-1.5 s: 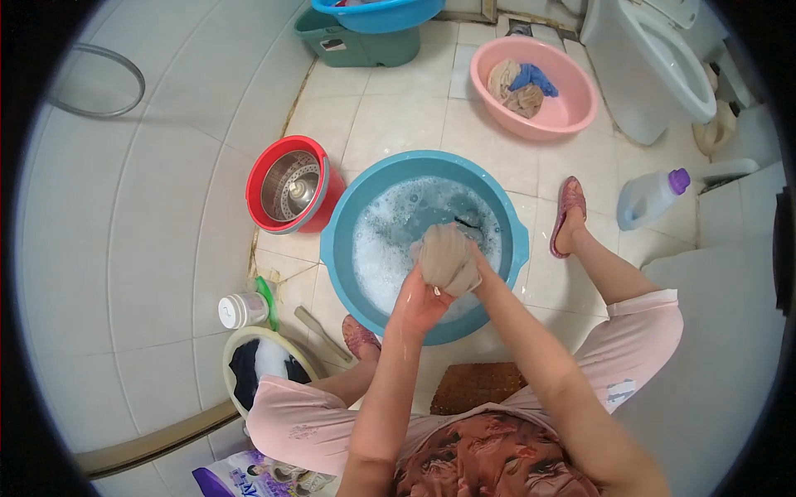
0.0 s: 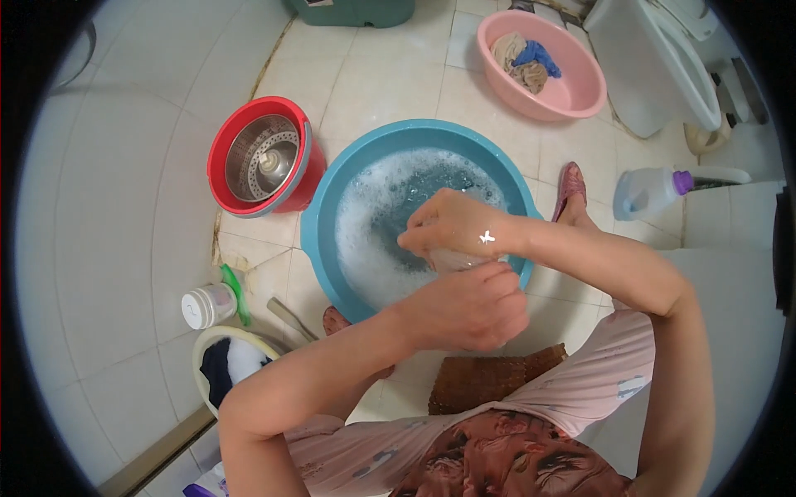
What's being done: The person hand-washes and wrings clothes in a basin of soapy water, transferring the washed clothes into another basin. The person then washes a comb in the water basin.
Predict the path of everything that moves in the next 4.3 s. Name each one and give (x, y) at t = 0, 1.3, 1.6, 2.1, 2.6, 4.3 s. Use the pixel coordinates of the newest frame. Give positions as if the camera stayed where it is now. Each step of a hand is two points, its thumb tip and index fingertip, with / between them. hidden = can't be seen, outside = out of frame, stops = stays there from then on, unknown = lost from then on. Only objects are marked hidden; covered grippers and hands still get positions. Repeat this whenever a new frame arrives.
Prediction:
pale beige garment: (458, 261) (529, 304) (512, 312) (489, 265) (474, 235) (461, 68)
left hand: (499, 321)/(502, 311) (537, 282)/(535, 267) (500, 357)/(507, 349) (460, 325)/(462, 320) (439, 197)/(446, 219) (435, 225)/(427, 221)
right hand: (407, 243)/(417, 250) (494, 190)/(472, 203) (434, 295)/(434, 296) (408, 244)/(414, 243) (477, 249)/(495, 211) (426, 261)/(436, 248)

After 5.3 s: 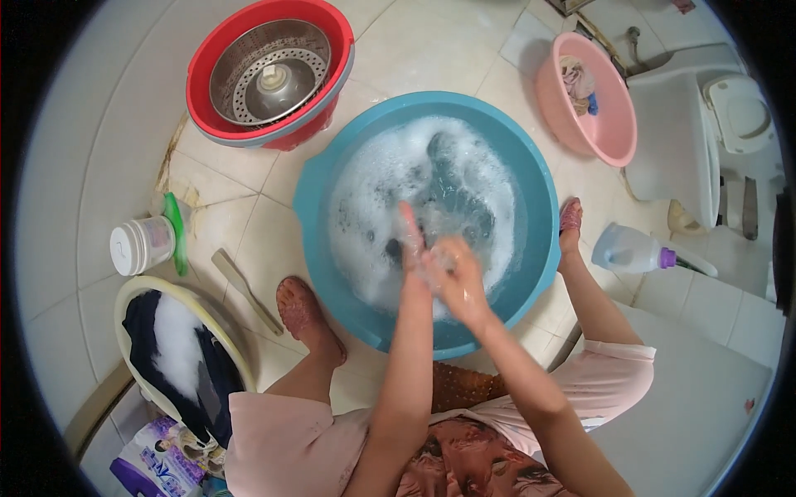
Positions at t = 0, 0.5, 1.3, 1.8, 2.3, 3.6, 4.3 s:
grey garment with black trim: (420, 252) (415, 222) (440, 243) (443, 220) (437, 224) (444, 233) (438, 216)
left hand: (415, 211)/(439, 210) (418, 204)/(435, 207) (412, 201)/(449, 202) (409, 207)/(416, 216) (410, 206)/(432, 204) (422, 215)/(436, 209) (415, 207)/(412, 205)
right hand: (432, 258)/(438, 255) (428, 210)/(438, 220) (413, 292)/(426, 276) (463, 182)/(475, 178) (433, 253)/(442, 247) (415, 250)/(432, 250) (445, 238)/(454, 231)

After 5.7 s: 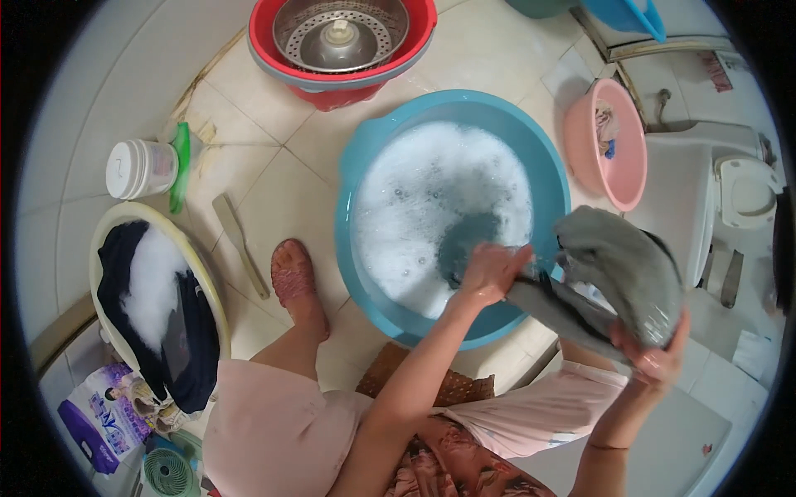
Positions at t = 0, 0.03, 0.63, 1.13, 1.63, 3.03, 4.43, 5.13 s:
grey garment with black trim: (616, 283) (625, 287) (454, 203) (471, 254) (481, 226) (468, 226) (500, 275) (465, 298)
left hand: (529, 255)/(522, 249) (535, 270)/(525, 265) (445, 210)/(427, 186) (458, 202)/(462, 185) (486, 192)/(481, 190) (453, 202)/(440, 193) (511, 236)/(499, 241) (516, 296)/(508, 273)
right hand: (633, 348)/(658, 280) (656, 368)/(680, 293) (461, 233)/(472, 204) (456, 307)/(472, 271) (489, 216)/(491, 194) (505, 199)/(507, 204) (497, 291)/(495, 282) (441, 280)/(421, 281)

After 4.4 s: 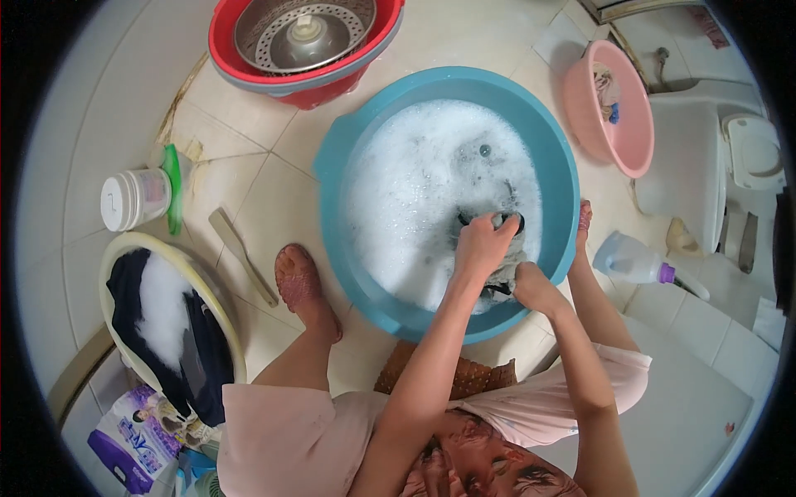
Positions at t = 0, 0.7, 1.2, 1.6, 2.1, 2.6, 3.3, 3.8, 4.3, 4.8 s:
grey garment with black trim: (506, 258) (471, 283) (504, 248) (487, 274) (480, 268) (466, 277) (489, 253) stops
left hand: (512, 217)/(501, 223) (525, 277)/(515, 253) (523, 275)/(512, 253) (524, 277)/(518, 258) (521, 276)/(517, 253) (510, 276)/(506, 264) (423, 245)/(416, 236) (376, 164)/(353, 152) (446, 100)/(460, 90) (466, 88)/(464, 81)
right hand: (504, 275)/(502, 266) (445, 270)/(424, 272) (422, 279)/(393, 267) (477, 234)/(451, 220) (451, 205)/(429, 171) (425, 231)/(403, 207) (526, 244)/(547, 228) (524, 186)/(531, 180) (533, 117)/(508, 95) (485, 93)/(488, 92)

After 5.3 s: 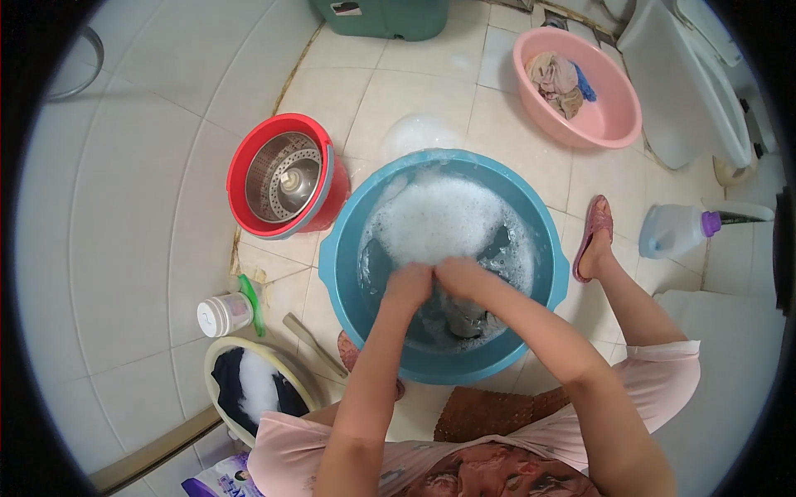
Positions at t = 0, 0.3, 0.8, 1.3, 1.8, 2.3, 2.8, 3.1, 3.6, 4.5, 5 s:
grey garment with black trim: (466, 318) (466, 318) (466, 318) (466, 318) (466, 318) (466, 318) (466, 318) (466, 318) (471, 307) (442, 275) (422, 291)
left hand: (423, 282)/(426, 275) (376, 254)/(359, 242) (402, 199)/(411, 189) (405, 118)/(406, 116) (375, 187)/(380, 181) (388, 211)/(390, 201) (421, 113)/(425, 114) (428, 139)/(415, 143) (461, 279)/(451, 277) (432, 279)/(419, 274) (420, 261)/(448, 251)
right hand: (449, 284)/(443, 283) (492, 241)/(495, 219) (470, 185)/(463, 180) (413, 121)/(421, 123) (444, 261)/(429, 261) (484, 194)/(479, 188) (425, 128)/(426, 121) (456, 133)/(446, 119) (463, 290)/(467, 275) (477, 255)/(488, 232) (436, 319)/(437, 299)

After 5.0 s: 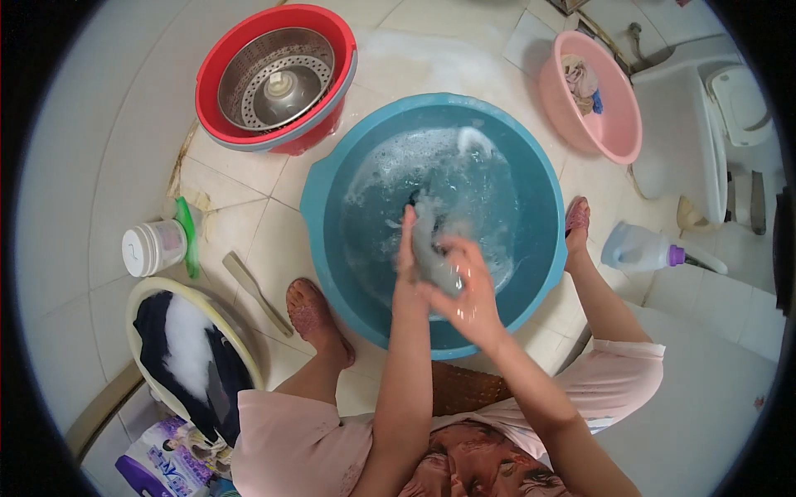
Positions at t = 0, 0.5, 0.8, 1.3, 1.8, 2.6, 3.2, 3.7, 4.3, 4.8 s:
grey garment with black trim: (432, 248) (467, 242) (410, 227) (451, 263) (423, 233) (464, 242) (450, 238) (413, 234) (442, 243) (443, 236)
left hand: (411, 213)/(445, 208) (451, 222)/(447, 216) (397, 222)/(376, 215) (423, 221)/(441, 215) (397, 221)/(384, 224) (445, 215)/(449, 218) (406, 216)/(392, 204) (380, 218)/(374, 219) (435, 223)/(441, 219) (410, 212)/(406, 209)
right hand: (433, 284)/(438, 261) (477, 190)/(482, 191) (443, 253)/(433, 232) (412, 318)/(434, 320) (448, 215)/(458, 200) (471, 180)/(485, 187) (522, 266)/(514, 241) (438, 234)/(443, 208) (436, 207)/(449, 213) (455, 214)/(463, 209)

